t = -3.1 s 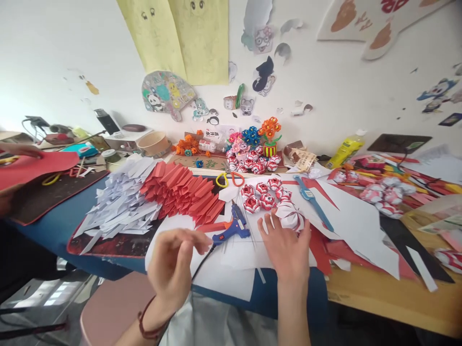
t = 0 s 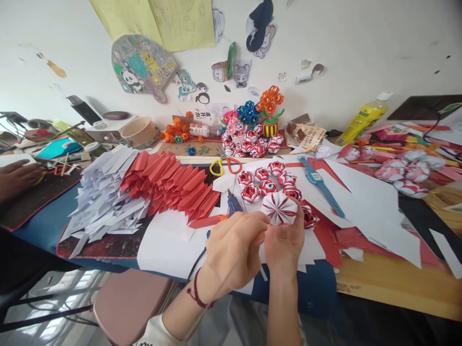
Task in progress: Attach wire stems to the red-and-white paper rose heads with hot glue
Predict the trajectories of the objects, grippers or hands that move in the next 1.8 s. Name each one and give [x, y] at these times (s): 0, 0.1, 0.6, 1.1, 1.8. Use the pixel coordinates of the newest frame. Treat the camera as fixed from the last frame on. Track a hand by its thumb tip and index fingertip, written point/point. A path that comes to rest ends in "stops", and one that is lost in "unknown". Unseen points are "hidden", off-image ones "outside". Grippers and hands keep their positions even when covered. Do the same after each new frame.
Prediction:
thin wire stem: [219, 284] [219, 284] [220, 285] [221, 285] [199, 279]
left hand: [261, 236]/[271, 230] [261, 235]/[271, 229] [263, 238]/[273, 231] [261, 239]/[272, 234] [241, 253]/[245, 240]
right hand: [284, 221]/[291, 199] [285, 222]/[291, 199] [285, 221]/[291, 199] [284, 222]/[290, 201] [275, 232]/[293, 214]

